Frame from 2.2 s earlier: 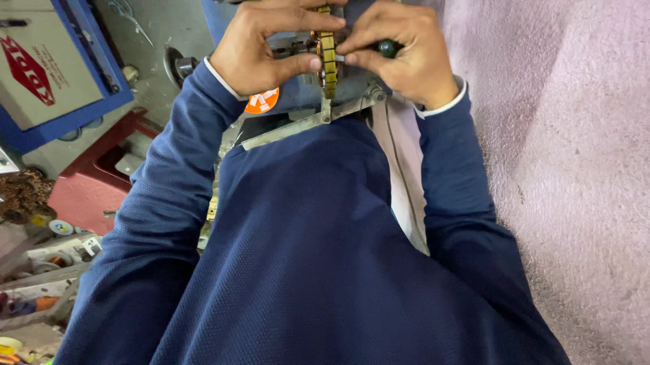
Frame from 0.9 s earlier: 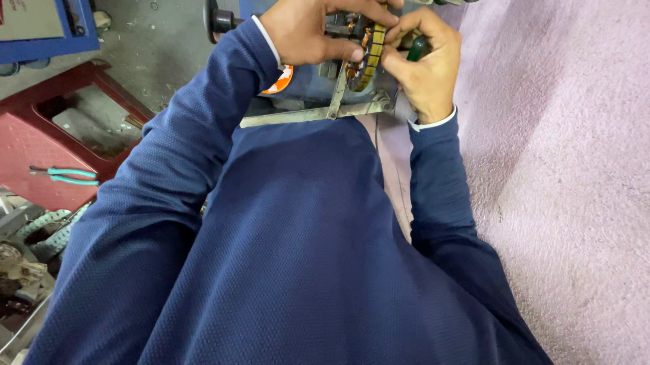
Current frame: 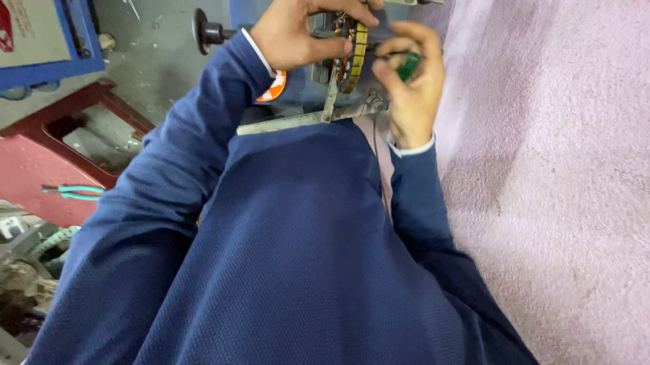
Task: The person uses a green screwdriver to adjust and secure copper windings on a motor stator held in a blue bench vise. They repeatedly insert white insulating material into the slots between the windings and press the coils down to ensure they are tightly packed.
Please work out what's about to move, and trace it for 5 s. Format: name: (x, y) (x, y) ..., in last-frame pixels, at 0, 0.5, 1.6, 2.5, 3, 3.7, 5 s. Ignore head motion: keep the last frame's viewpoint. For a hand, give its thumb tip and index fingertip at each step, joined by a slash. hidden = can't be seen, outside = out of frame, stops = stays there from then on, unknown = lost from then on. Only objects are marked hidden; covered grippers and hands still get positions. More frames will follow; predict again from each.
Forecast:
green-handled screwdriver: (407, 66) (419, 65) (404, 93) (441, 57) (424, 37) (466, 107) (356, 132)
motor stator with copper windings: (352, 53) (356, 48) hidden (367, 46) (372, 49) (368, 55) (368, 55)
left hand: (346, 52)/(367, 25) (334, 47)/(357, 16) unknown
right hand: (379, 65)/(398, 33) (396, 62)/(453, 46) (390, 74)/(435, 103) (410, 47)/(480, 45) (394, 40)/(440, 24) (479, 94)/(499, 83) (331, 122)/(333, 104)

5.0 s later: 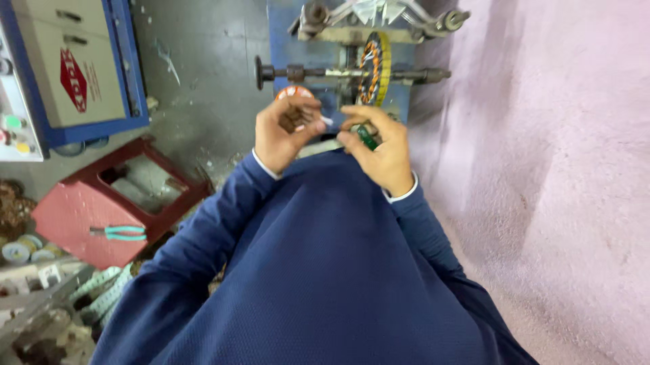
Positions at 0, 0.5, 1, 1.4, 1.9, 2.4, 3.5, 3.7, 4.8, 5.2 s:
green-handled screwdriver: (367, 138) (374, 136) (390, 142) (395, 132) (392, 113) (386, 114) (387, 110) (385, 110) (394, 94) (398, 81)
motor stator with copper windings: (375, 70) (375, 70) (375, 70) (375, 70) (364, 92) (365, 89) (361, 91) (361, 91) (367, 88) (367, 90)
small white insulating piece: (326, 121) (351, 130) (367, 130) (374, 120) (372, 95) (372, 91) (370, 93) (369, 91) hidden hidden
left hand: (319, 125)/(313, 113) (348, 131)/(346, 122) (359, 134)/(363, 124) (367, 119)/(370, 113) (348, 100)/(373, 70) (350, 101)/(371, 73) (350, 97)/(367, 74) (350, 98)/(368, 74) (355, 94)/(374, 71) (354, 102)/(377, 68)
right hand: (345, 132)/(346, 116) (357, 129)/(360, 124) (371, 134)/(374, 125) (381, 118)/(387, 112) (375, 98)/(382, 91) (372, 96)/(379, 91) stops

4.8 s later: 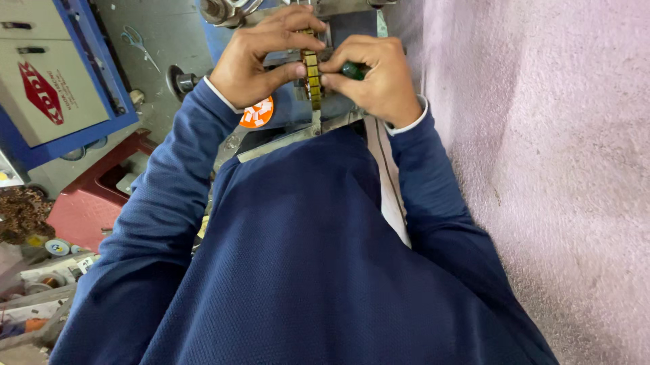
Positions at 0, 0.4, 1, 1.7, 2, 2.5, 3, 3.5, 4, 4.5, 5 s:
green-handled screwdriver: (352, 71) (357, 53) (359, 58) (352, 56) (356, 52) (361, 48) (357, 58) (365, 47) (365, 53) (357, 68) (287, 61)
left hand: (303, 78)/(320, 47) (303, 88)/(322, 44) (305, 102)/(319, 52) (305, 99)/(319, 54) (303, 102)/(315, 54) (307, 99)/(319, 54) (305, 99)/(320, 58) (304, 100)/(316, 56) (308, 93)/(324, 50) (304, 84)/(320, 36) (310, 71)/(316, 31)
right hand: (325, 79)/(329, 67) (326, 75)/(330, 65) (330, 82)/(335, 68) (331, 76)/(331, 64) (331, 77)/(335, 65) (329, 74)/(337, 60) (333, 78)/(336, 60) (331, 72)/(337, 56) (337, 70)/(343, 42) (332, 66)/(386, 27) (292, 69)/(274, 40)

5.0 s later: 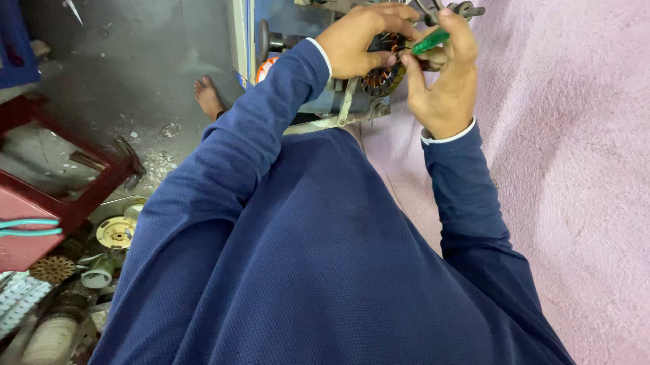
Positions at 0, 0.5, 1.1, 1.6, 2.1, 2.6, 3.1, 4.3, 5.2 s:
green-handled screwdriver: (426, 44) (379, 60) (472, 71) (408, 86) (488, 76) (452, 106) (408, 124) hidden (328, 94)
motor stator with copper windings: (385, 65) (372, 86) (391, 69) (389, 89) (402, 75) (416, 68) stops
small white insulating piece: hidden hidden hidden (382, 89) (444, 89) hidden hidden hidden hidden
left hand: (393, 64)/(418, 32) (391, 73)/(408, 41) (387, 71)/(417, 39) (374, 91)/(406, 62) (388, 83)/(420, 41) (278, 101)/(271, 92) (292, 87)/(288, 77) (293, 99)/(289, 96) (289, 94)/(288, 92)
right hand: (407, 54)/(448, 21) (380, 73)/(348, 46) (448, 66)/(516, 50) (382, 91)/(385, 91) (448, 97)/(458, 90) (438, 102)/(438, 81) (395, 125)/(391, 109) (320, 113)/(315, 98) (306, 98)/(311, 88)

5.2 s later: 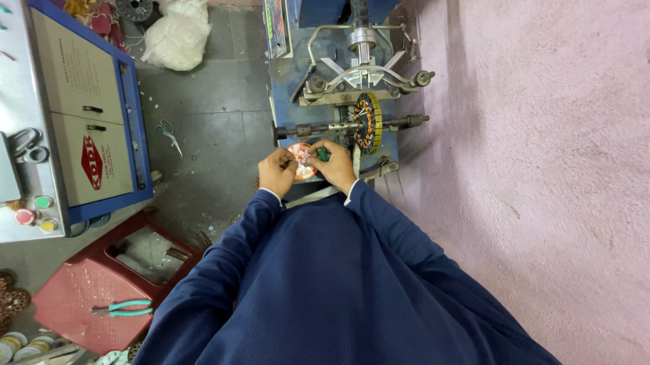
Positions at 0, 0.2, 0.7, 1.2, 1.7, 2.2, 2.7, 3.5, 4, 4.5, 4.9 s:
left hand: (293, 160)/(292, 159) (292, 161)/(291, 158) (294, 159)/(292, 159) (298, 161)/(294, 159) (283, 164)/(280, 154) (284, 155)/(284, 151) (291, 151)/(286, 145) (290, 163)/(287, 161) (284, 158)/(283, 150) (286, 156)/(286, 149) (285, 156)/(288, 151)
right hand: (305, 160)/(309, 153) (305, 163)/(308, 154) (299, 160)/(302, 154) (304, 159)/(305, 153) (306, 159)/(308, 152) (300, 149)/(298, 142) (295, 149)/(296, 142) (300, 150)/(299, 144) (300, 150)/(302, 147) (302, 154)/(298, 147) (305, 147)/(305, 144)

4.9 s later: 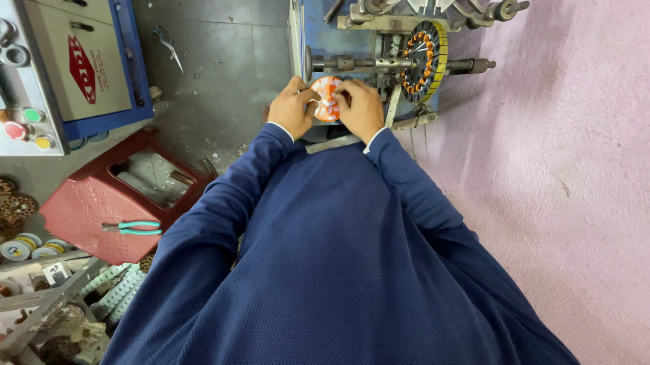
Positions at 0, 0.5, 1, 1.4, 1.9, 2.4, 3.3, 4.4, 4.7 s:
green-handled screwdriver: hidden (349, 101) (359, 113) (369, 115) (419, 119) (445, 107) (443, 88) (445, 70) (448, 64)
small white insulating piece: hidden (324, 98) (335, 108) (352, 116) (395, 108) (422, 91) hidden hidden (417, 75)
left hand: (312, 105)/(317, 98) (322, 100)/(316, 92) (330, 109)/(329, 103) (348, 115)/(346, 109) (387, 113)/(390, 101) (406, 97)/(416, 78) (404, 74)/(433, 47) (400, 76)/(430, 45) (399, 88)/(430, 48)
right hand: (337, 96)/(337, 92) (330, 105)/(331, 95) (342, 109)/(343, 102) (359, 113)/(360, 106) (397, 112)/(403, 101) (426, 95)/(434, 87) (430, 72)/(438, 64) (419, 77)/(425, 66) (418, 77)/(422, 66)

